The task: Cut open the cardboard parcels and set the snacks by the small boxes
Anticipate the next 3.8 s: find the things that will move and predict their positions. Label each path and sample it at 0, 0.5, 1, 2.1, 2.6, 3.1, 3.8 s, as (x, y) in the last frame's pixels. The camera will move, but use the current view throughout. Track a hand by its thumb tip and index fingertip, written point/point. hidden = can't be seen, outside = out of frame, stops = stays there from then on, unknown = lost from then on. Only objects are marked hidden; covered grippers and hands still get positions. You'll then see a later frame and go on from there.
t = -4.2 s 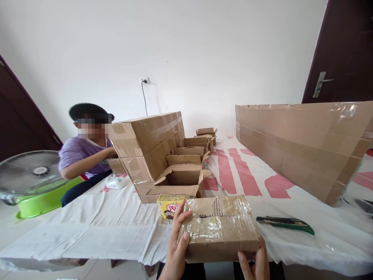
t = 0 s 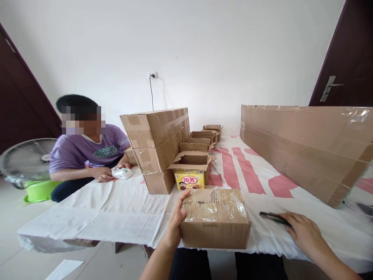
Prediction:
green utility knife: (283, 219) (259, 190) (205, 187) (243, 190) (246, 192) (250, 190) (261, 190)
right hand: (287, 222)/(279, 213) (264, 195)/(255, 185) (208, 190)/(197, 189) (247, 187)/(234, 191) (249, 191)/(239, 197) (258, 188)/(246, 197) (269, 188)/(254, 196)

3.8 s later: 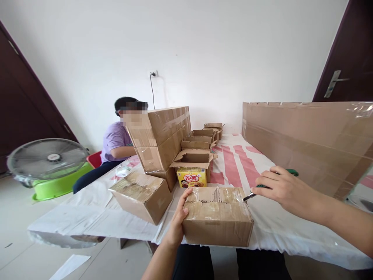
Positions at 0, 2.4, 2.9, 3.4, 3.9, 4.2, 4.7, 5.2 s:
green utility knife: (263, 187) (281, 217) stops
left hand: (185, 207)/(190, 190) (187, 206)/(190, 190) (190, 203)/(191, 189) (185, 214)/(186, 204) (191, 232)/(192, 243) (190, 237)/(192, 246) (189, 215)/(193, 216) (206, 213)/(205, 195)
right hand: (272, 185)/(256, 193) (286, 199)/(283, 203) (328, 239)/(334, 241) (292, 211)/(299, 215) (225, 233)/(221, 221) (234, 210)/(232, 199) (231, 227)/(234, 215) (234, 212)/(234, 182)

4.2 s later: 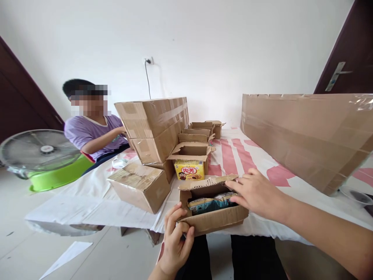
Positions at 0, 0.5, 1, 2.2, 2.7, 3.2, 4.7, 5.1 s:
taped cardboard parcel: (212, 207) (212, 210) (217, 208) (217, 216) (217, 216) (217, 216) (195, 159) (194, 157)
blue snack packet: (211, 203) (211, 203) (211, 203) (220, 145) (318, 207) (249, 236) (204, 178) (201, 174)
left hand: (188, 226)/(189, 234) (186, 205)/(190, 207) (203, 203)/(202, 186) (200, 134)/(200, 138) (247, 184)/(249, 181) unknown
right hand: (231, 200)/(228, 190) (228, 216)/(230, 205) (230, 202)/(231, 174) (219, 151)/(225, 139) (267, 176)/(255, 164) (255, 217)/(245, 206) (216, 204)/(219, 191) (216, 205)/(217, 193)

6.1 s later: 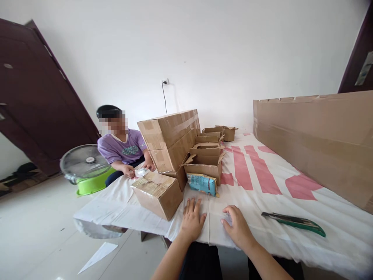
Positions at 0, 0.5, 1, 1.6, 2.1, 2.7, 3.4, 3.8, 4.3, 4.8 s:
taped cardboard parcel: (157, 194) (157, 194) (163, 197) (212, 211) (212, 213) (232, 213) (230, 219) (230, 215) stops
green utility knife: (294, 222) (294, 222) (294, 222) (294, 222) (294, 222) (291, 219) (217, 189) (268, 191) (274, 190) (292, 185)
left hand: (201, 213)/(199, 200) (166, 199)/(156, 192) (171, 204)/(163, 196) (228, 242)/(220, 219) (184, 196)/(188, 187) (202, 207)/(198, 192) (201, 206)/(200, 190) stops
right hand: (225, 220)/(223, 213) (224, 221)/(222, 218) (224, 222)/(222, 220) (244, 206)/(237, 202) (243, 206)/(236, 203) (290, 221)/(284, 213) (225, 186)/(216, 186) (280, 188)/(260, 193) (282, 187)/(263, 193) (303, 189)/(288, 182)

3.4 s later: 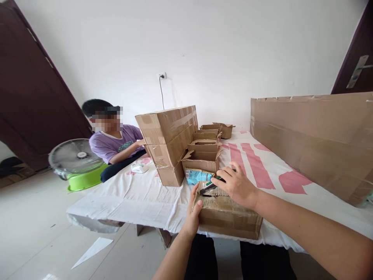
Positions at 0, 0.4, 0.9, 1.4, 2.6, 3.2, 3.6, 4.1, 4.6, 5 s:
green utility knife: (217, 181) (265, 182) (271, 181) (286, 178) (301, 208) (301, 208) (301, 208) (301, 208) (301, 208) hidden
left hand: (200, 200)/(198, 184) (200, 199)/(198, 184) (200, 199)/(198, 184) (199, 200)/(199, 185) (199, 200)/(199, 185) (199, 200)/(199, 185) (199, 200)/(199, 185) (200, 200)/(199, 185) (207, 197)/(203, 181) (239, 204)/(237, 185)
right hand: (223, 180)/(214, 181) (275, 181)/(256, 186) (277, 181)/(259, 187) (295, 183)/(282, 177) (257, 198)/(250, 198) (253, 193)/(251, 195) (249, 192)/(246, 193) (252, 194)/(250, 196) (252, 183)/(251, 186) (257, 189)/(256, 192)

